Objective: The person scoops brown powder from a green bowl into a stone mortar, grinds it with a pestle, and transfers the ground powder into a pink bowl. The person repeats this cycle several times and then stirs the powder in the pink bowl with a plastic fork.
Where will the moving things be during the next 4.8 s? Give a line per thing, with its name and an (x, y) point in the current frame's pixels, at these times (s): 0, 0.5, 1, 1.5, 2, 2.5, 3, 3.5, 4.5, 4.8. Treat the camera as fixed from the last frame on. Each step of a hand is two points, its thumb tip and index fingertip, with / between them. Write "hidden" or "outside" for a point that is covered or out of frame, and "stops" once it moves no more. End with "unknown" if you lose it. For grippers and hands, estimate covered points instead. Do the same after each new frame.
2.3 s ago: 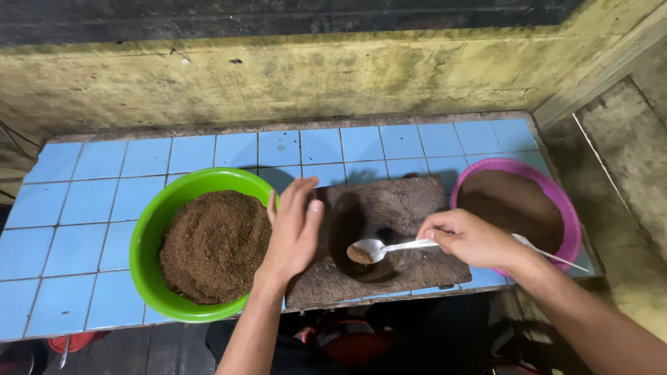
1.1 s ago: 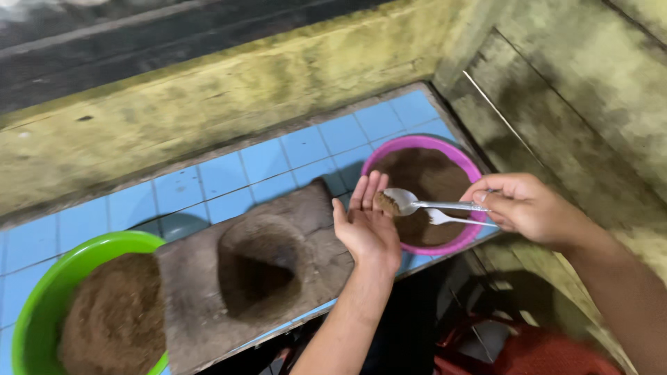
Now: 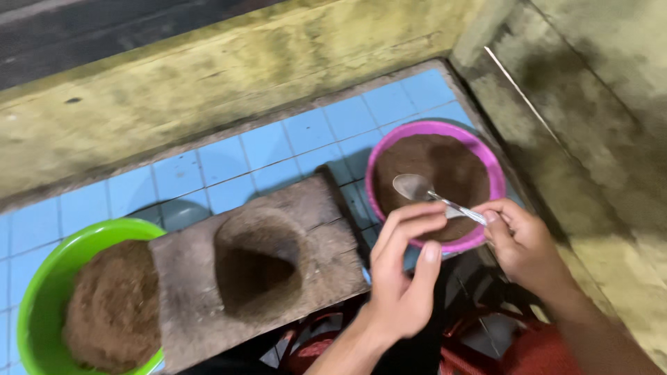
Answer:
metal spoon: (440, 199) (308, 240) (287, 251) (294, 262) (303, 260) (299, 270) (297, 294) (292, 274) (309, 274) (312, 295)
rectangular stone mortar: (258, 267) (258, 267) (253, 272) (259, 287) (257, 292) (256, 291) (257, 294) (256, 295) (254, 300) (255, 302)
left hand: (433, 244)/(445, 221) (184, 240)/(175, 211) (172, 245)/(178, 217) (172, 269)/(177, 241) (171, 273)/(177, 246) (169, 275)/(177, 247) (170, 277)/(178, 250) (168, 278)/(177, 252) (170, 284)/(179, 257) (172, 284)/(180, 258)
right hand: (486, 214)/(472, 218) (351, 248)/(341, 241) (327, 263)/(322, 263) (329, 291)/(306, 274) (344, 279)/(327, 272) (339, 290)/(318, 284) (339, 318)/(309, 296) (329, 297)/(303, 277) (353, 291)/(330, 268) (344, 288)/(341, 287)

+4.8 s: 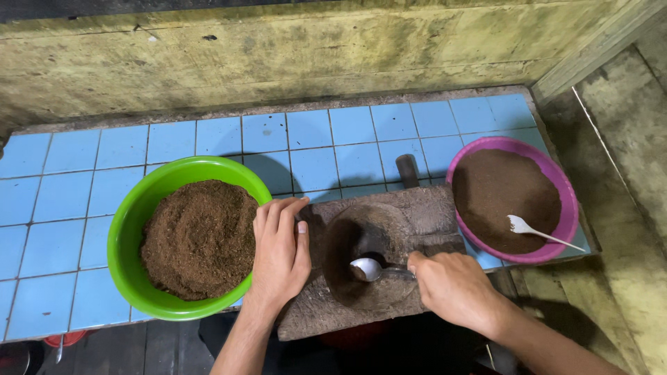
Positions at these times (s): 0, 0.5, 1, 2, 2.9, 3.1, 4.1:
metal spoon: (392, 272) (390, 254) (399, 228) (518, 214) (582, 213) (565, 211) (377, 248)
rectangular stone mortar: (369, 259) (368, 249) (362, 228) (364, 227) (364, 227) (364, 227) (370, 252)
left hand: (301, 224)/(307, 203) (300, 211)/(308, 189) (293, 186)/(295, 165) (424, 185)/(456, 170) (608, 206)/(582, 168) (615, 222)/(595, 168) (283, 222)/(275, 187)
right hand: (428, 272)/(421, 271) (431, 244)/(423, 262) (436, 222)/(437, 234) (577, 222)/(568, 232) (606, 234)/(604, 232) (602, 235)/(594, 236) (418, 274)/(402, 259)

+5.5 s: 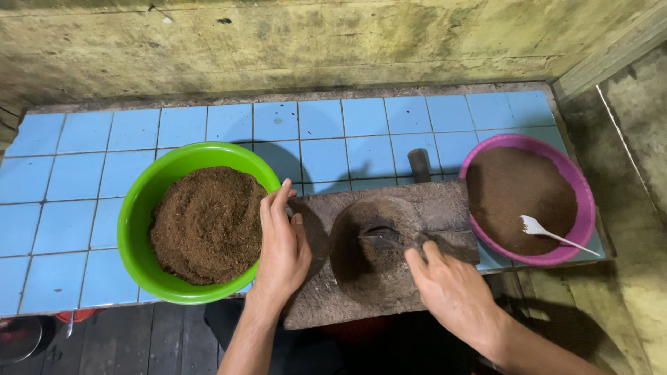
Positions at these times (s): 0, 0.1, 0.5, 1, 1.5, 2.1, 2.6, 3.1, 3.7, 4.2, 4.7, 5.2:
metal spoon: (390, 240) (392, 241) (388, 239) (396, 239) (395, 253) (390, 269) (411, 226) (425, 209) (601, 211) (586, 210) (392, 218) (399, 229)
rectangular stone mortar: (379, 251) (380, 251) (378, 250) (378, 249) (378, 248) (377, 244) (370, 220) (362, 213) stops
left hand: (295, 219)/(288, 183) (295, 220)/(290, 183) (296, 217)/(289, 181) (297, 217)/(290, 179) (296, 216)/(290, 180) (296, 210)/(290, 174) (296, 180)/(287, 145) (311, 199)/(314, 166) (524, 178)/(520, 164) (618, 238)/(602, 200) (443, 267)/(446, 246) (523, 296)/(524, 289)
right hand: (434, 278)/(421, 266) (438, 279)/(420, 260) (435, 278)/(410, 257) (436, 275)/(425, 260) (438, 270)/(420, 257) (435, 266)/(420, 272) (464, 231)/(449, 237) (487, 207)/(472, 214) (651, 234)/(637, 235) (624, 243)/(621, 235) (430, 246)/(429, 233) (578, 231)/(570, 221)

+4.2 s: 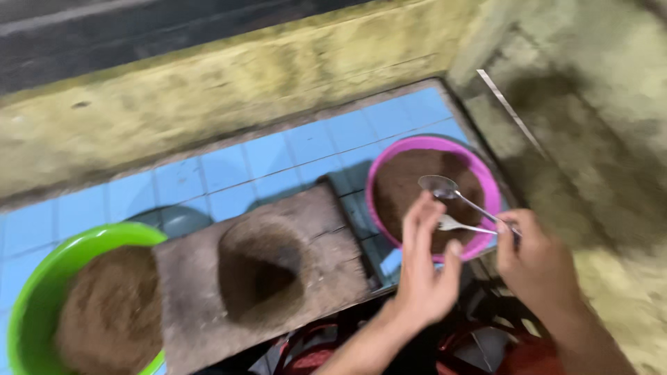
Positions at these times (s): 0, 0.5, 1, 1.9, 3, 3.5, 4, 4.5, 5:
metal spoon: (469, 203) (295, 260) (304, 270) stops
white plastic fork: (466, 227) (466, 227) (465, 228) (474, 191) (429, 213) (444, 242) (441, 207) (414, 226) (461, 189)
pink plastic bowl: (432, 198) (432, 198) (432, 198) (430, 207) (427, 211) stops
left hand: (455, 246)/(445, 207) (284, 330)/(293, 302) (430, 307)/(433, 297) (402, 262)/(383, 259) (399, 268)/(386, 262) (401, 267)/(380, 259) (400, 267)/(382, 255) (402, 269)/(394, 266) (401, 268)/(395, 265)
right hand: (503, 230)/(501, 222) (330, 282)/(326, 269) (475, 222)/(468, 213) (494, 210)/(483, 185) (447, 226)/(436, 208) (467, 245)/(456, 250) (457, 209)/(452, 207) (430, 228)/(427, 220) (469, 193)/(473, 195)

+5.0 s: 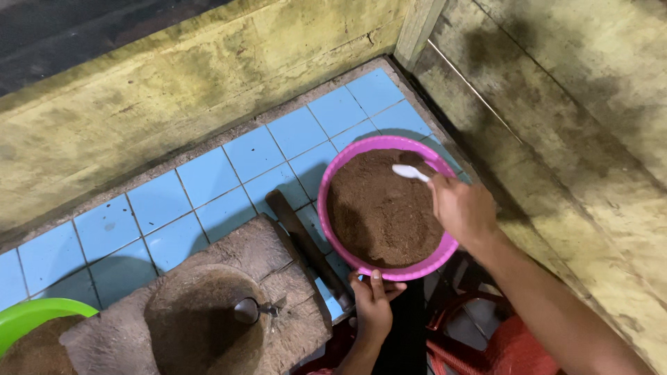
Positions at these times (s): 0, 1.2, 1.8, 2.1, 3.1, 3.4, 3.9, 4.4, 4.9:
white plastic fork: (424, 178) (440, 172) (456, 214) (434, 220) (429, 200) (427, 233) (426, 186) (428, 179) (410, 208)
right hand: (431, 184)/(436, 185) (446, 179)/(447, 173) (466, 224)/(473, 235) (442, 228)/(444, 226) (439, 204)/(444, 222) (435, 234)/(445, 252) (434, 196)/(432, 204) (433, 188)/(435, 179) (430, 219)/(421, 216)

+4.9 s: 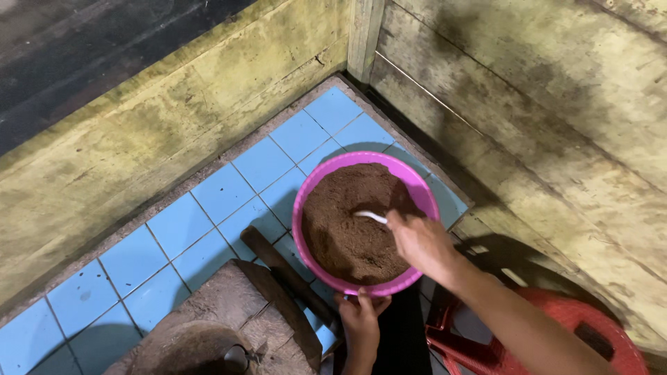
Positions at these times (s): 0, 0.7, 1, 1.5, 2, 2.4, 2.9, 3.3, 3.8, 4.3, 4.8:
white plastic fork: (382, 220) (410, 217) (397, 234) (391, 239) (380, 239) (394, 258) (403, 216) (411, 182) (434, 213) (432, 225) (415, 249)
pink plastic bowl: (366, 224) (378, 238) (378, 240) (378, 239) (378, 240) (382, 239) (380, 239) (379, 237) stops
left hand: (362, 288)/(355, 286) (366, 304)/(345, 288) (364, 302)/(328, 291) (364, 302)/(344, 292) (363, 302)/(337, 292) (367, 302)/(336, 292) (366, 303)/(337, 287) (365, 303)/(335, 287) (363, 300)/(337, 285) stops
right hand: (403, 228)/(395, 225) (422, 225)/(420, 226) (408, 242)/(406, 241) (410, 249)/(400, 245) (398, 249)/(390, 239) (409, 262)/(407, 267) (410, 220)/(416, 220) (430, 193)/(426, 184) (440, 222)/(447, 213) (448, 241)/(439, 219) (427, 259)/(423, 246)

